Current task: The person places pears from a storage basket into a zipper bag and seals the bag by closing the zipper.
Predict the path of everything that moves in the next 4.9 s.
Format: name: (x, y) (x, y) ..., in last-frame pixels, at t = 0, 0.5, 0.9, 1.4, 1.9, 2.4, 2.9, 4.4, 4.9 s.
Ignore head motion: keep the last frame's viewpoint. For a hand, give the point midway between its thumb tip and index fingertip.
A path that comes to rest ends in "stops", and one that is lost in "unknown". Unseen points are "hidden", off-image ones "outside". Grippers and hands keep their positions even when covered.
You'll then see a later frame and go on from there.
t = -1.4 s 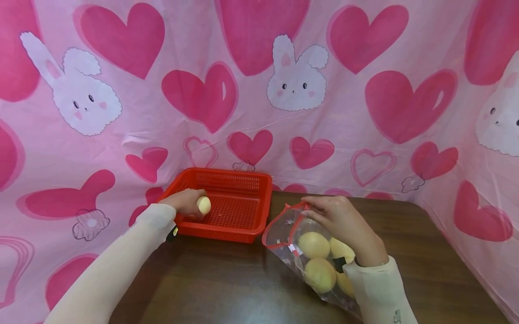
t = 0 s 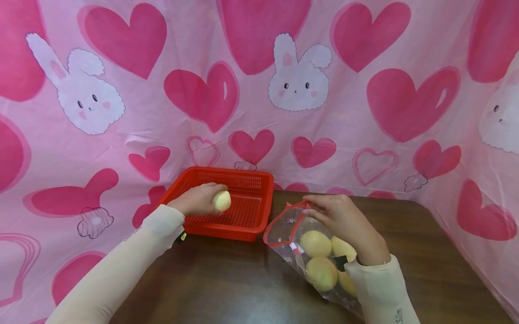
yellow pear: (221, 201) (228, 202) (232, 204) (236, 206) (242, 208) (249, 209) (260, 212) (280, 223) (287, 227)
left hand: (224, 204) (231, 205) (234, 207) (240, 209) (247, 213) (253, 215) (264, 219) (283, 230) (291, 233)

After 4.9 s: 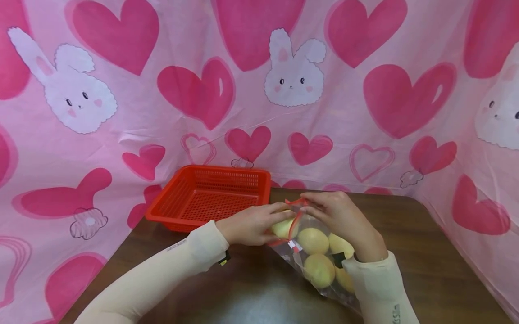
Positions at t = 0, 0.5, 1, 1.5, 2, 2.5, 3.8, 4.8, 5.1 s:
yellow pear: (284, 225) (291, 229) (295, 233) (300, 238) (307, 242) (312, 245) (334, 247) stops
left hand: (288, 231) (293, 235) (292, 239) (295, 243) (306, 246) (305, 251) (334, 246) (315, 244) (303, 244)

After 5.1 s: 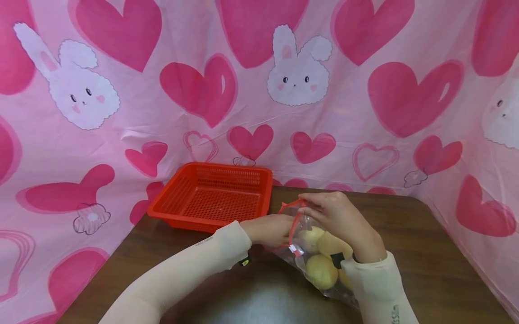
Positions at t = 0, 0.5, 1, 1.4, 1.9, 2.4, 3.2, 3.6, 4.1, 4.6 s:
yellow pear: (334, 247) (334, 247) (334, 247) (334, 247) (338, 244) (336, 242) (330, 238) (319, 237) (300, 233) (288, 233)
clear zipper bag with cartoon print: (315, 252) (316, 252) (315, 252) (315, 251) (320, 249) (322, 249) (318, 247) (309, 243) (290, 239) (281, 238)
left hand: (304, 243) (296, 237) (282, 212) (286, 211) (291, 215) (292, 218) (290, 215) (281, 211) (266, 209) (249, 210)
right hand: (301, 209) (302, 209) (302, 209) (304, 209) (313, 206) (335, 203) (355, 238) (332, 256) (311, 242) (313, 243)

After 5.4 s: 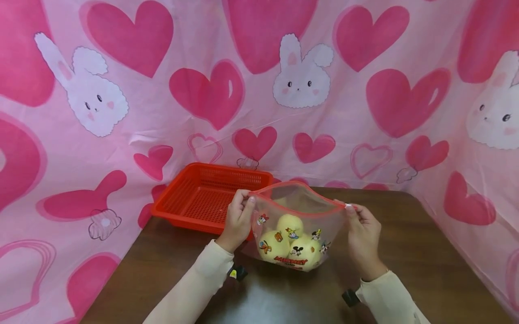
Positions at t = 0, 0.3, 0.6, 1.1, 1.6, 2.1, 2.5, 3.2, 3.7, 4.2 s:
yellow pear: (289, 227) (287, 227) (286, 226) (294, 228) (295, 220) (299, 219) (299, 219) (299, 221) (300, 220) (302, 223)
right hand: (347, 209) (338, 214) (341, 212) (351, 204) (349, 203) (348, 201) (350, 210) (338, 218) stops

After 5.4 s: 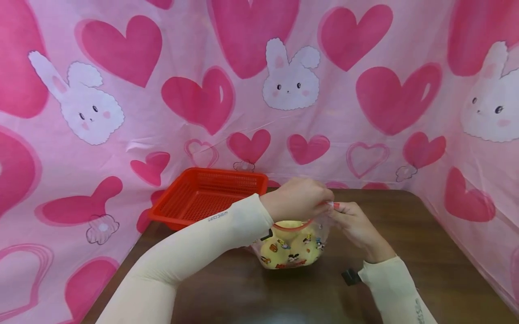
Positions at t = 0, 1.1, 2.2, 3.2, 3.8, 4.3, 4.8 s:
yellow pear: (290, 228) (288, 227) (292, 224) (297, 221) stops
clear zipper bag with cartoon print: (292, 238) (291, 238) (294, 232) (297, 230) stops
left hand: (332, 210) (324, 213) (317, 207) (309, 200) (302, 196) (299, 196) (297, 196)
right hand: (323, 212) (324, 214) (328, 210) (333, 207) (334, 205) stops

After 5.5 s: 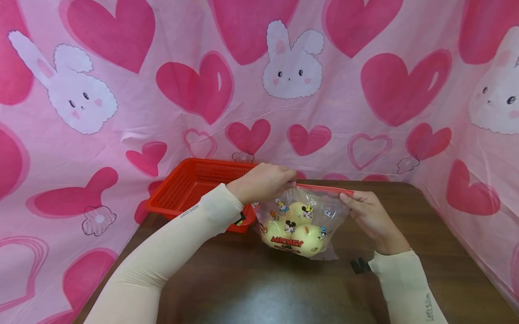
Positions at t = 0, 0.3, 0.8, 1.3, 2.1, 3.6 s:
left hand: (292, 190) (290, 190) (287, 189) (283, 189) (278, 189) (267, 187)

